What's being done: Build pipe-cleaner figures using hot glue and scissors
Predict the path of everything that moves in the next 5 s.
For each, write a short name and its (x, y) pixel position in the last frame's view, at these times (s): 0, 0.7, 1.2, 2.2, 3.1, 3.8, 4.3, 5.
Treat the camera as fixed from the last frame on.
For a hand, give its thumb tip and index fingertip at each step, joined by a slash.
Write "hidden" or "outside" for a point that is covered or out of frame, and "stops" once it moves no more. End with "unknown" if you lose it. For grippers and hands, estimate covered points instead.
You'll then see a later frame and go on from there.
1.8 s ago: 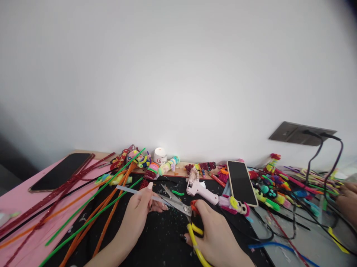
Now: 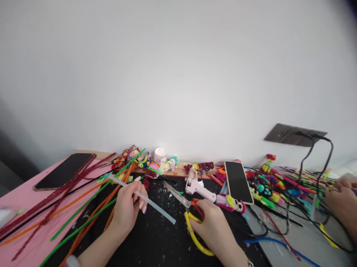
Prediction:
scissors with red and yellow handles: (189, 206) (181, 215) stops
translucent glue stick: (142, 197) (169, 218) (171, 222) (171, 218) (169, 221) (169, 218) (173, 218) (167, 221)
left hand: (143, 180)/(135, 201) (169, 195)/(164, 220) (178, 197)/(170, 220) (181, 204)/(187, 204) (183, 203)/(186, 200) (181, 202)/(186, 202) (183, 205)/(188, 206) (180, 201)/(189, 210)
right hand: (194, 215)/(195, 212) (170, 228)/(172, 241) (206, 197)/(205, 181) (202, 193)/(206, 177) (201, 194)/(204, 177) (200, 195)/(204, 176) stops

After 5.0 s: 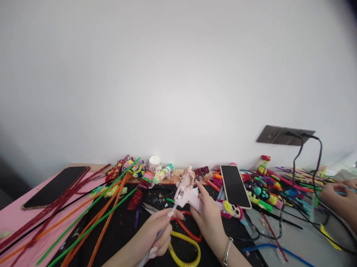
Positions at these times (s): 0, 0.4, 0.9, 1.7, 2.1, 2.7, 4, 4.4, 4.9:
translucent glue stick: (161, 234) (163, 236) (168, 235) (188, 228) (188, 228) (186, 237) (185, 240) stops
pale pink glue gun: (187, 193) (188, 192) (189, 193) (198, 189) (199, 189) (190, 196) stops
dark red pipe-cleaner figure with striped top: (142, 188) (142, 188) (142, 188) (143, 186) (139, 181) (148, 184) (164, 198) (166, 200) (162, 195)
short black pipe cleaner: hidden hidden hidden (161, 187) (159, 178) (167, 184) (180, 201) (179, 201) (181, 197)
left hand: (174, 211)/(184, 219) (174, 211)/(183, 214) (176, 216)/(183, 226) (141, 194)/(140, 180) (143, 185)/(136, 174) (150, 187)/(144, 176) (168, 205)/(173, 201) (170, 208)/(174, 206) (159, 197)/(165, 189)
right hand: (195, 205)/(197, 183) (193, 205)/(196, 184) (195, 204)/(197, 184) (199, 202)/(202, 185) (200, 200)/(202, 184) (202, 207)/(194, 189) (185, 210)/(179, 212) (184, 209)/(180, 216) (193, 205)/(189, 202)

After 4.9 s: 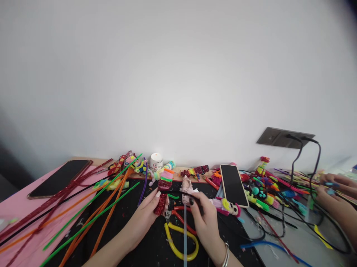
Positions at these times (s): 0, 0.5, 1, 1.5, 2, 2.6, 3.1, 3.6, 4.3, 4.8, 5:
scissors with red and yellow handles: (172, 218) (172, 218) (172, 218) (172, 218) (167, 214) (194, 193) (203, 197) (208, 196) (210, 195) (205, 204) (196, 209)
translucent glue stick: (185, 234) (185, 234) (200, 235) (198, 235) (195, 236) (191, 237) stops
dark red pipe-cleaner figure with striped top: (163, 190) (153, 182) (150, 181) (147, 178) (142, 173) (134, 171) (167, 198) (173, 206) (171, 200) (163, 192) (162, 192)
short black pipe cleaner: (181, 192) (172, 180) (168, 176) (167, 173) (158, 164) (147, 158) (184, 198) (189, 201) (187, 200) (172, 210) (168, 206)
left hand: (161, 192)/(166, 184) (152, 184)/(156, 178) (152, 183)/(155, 181) (149, 181)/(151, 179) (145, 178)/(147, 174) (139, 175)/(140, 169) (172, 204)/(173, 190) (177, 213)/(180, 197) (173, 203)/(173, 189) (165, 198)/(160, 180) (164, 196)/(160, 182)
right hand: (193, 201)/(190, 198) (201, 206)/(194, 188) (211, 200)/(194, 184) (199, 206)/(190, 188) (184, 229)/(176, 207) (190, 200)/(195, 186) (185, 199)/(188, 196) (189, 198)/(195, 202) (191, 198)/(197, 198) (177, 216)/(185, 202) (175, 220)/(183, 204)

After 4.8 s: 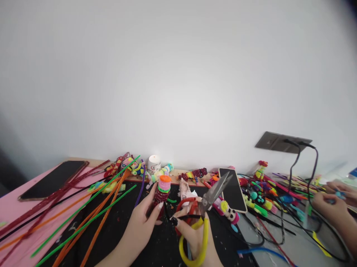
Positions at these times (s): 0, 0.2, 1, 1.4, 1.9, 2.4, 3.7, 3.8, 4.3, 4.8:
scissors with red and yellow handles: (202, 210) (194, 216) (186, 201) (187, 202) (186, 202) (185, 203) (176, 206) (168, 209) (148, 228) (148, 228)
dark red pipe-cleaner figure with striped top: (160, 196) (159, 196) (155, 194) (156, 192) (159, 195) (157, 194) (138, 180) (138, 181) (154, 195) (164, 205)
short black pipe cleaner: (168, 215) (165, 210) (153, 179) (158, 180) (172, 185) (173, 178) (152, 208) (152, 208) hidden hidden
left hand: (162, 202)/(157, 184) (161, 200)/(157, 185) (155, 194)/(155, 183) (155, 194)/(154, 183) (159, 198)/(158, 185) (157, 197)/(156, 183) (136, 185)/(133, 171) (137, 186)/(134, 170) (154, 191)/(160, 187) (164, 201)/(170, 199)
right hand: (173, 222)/(182, 207) (171, 226)/(180, 209) (191, 210)/(191, 202) (193, 209)/(192, 202) (192, 209)/(190, 201) (190, 207)/(188, 204) (182, 215)/(181, 211) (173, 221)/(174, 212) (171, 212)/(166, 210) (183, 207)/(179, 213)

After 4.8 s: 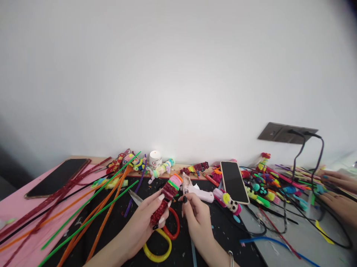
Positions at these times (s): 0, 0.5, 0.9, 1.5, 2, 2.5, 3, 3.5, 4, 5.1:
dark red pipe-cleaner figure with striped top: (166, 199) (167, 200) (167, 200) (166, 199) (163, 195) (163, 195) (164, 193) (163, 194) (162, 192) (144, 179)
left hand: (166, 195)/(172, 193) (167, 194)/(171, 186) (165, 197)/(169, 185) (165, 196)/(169, 184) (162, 194)/(164, 181) (163, 197)/(164, 181) (164, 195)/(165, 179) (164, 196)/(166, 180) (163, 195)/(165, 178) (150, 180)/(130, 160)

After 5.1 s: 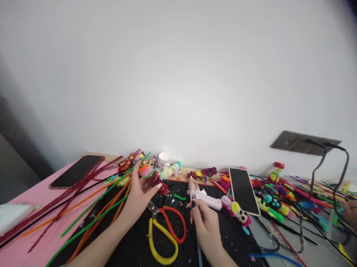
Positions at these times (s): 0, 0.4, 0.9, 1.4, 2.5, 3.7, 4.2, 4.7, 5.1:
dark red pipe-cleaner figure with striped top: (154, 180) (172, 204) (181, 225) (166, 192) (161, 186) stops
long green pipe cleaner: (106, 192) (106, 192) (106, 192) (106, 192) (106, 192) (96, 178) (90, 195) (84, 216) hidden
long orange pipe cleaner: (122, 205) (122, 205) (122, 205) (122, 205) (122, 205) (122, 205) (122, 205) (111, 207) (128, 193)
left hand: (160, 181)/(142, 160) (176, 211)/(173, 179) (183, 237)/(185, 193) (167, 193)/(154, 170) (158, 189)/(162, 172) (126, 152)/(130, 150) unknown
right hand: (194, 205)/(189, 212) (195, 206)/(191, 216) (194, 204)/(191, 217) (188, 213)/(184, 215) (188, 213)/(186, 222) (189, 213)/(187, 223) (189, 213)/(187, 224) (189, 212)/(186, 223) (189, 213)/(184, 216)

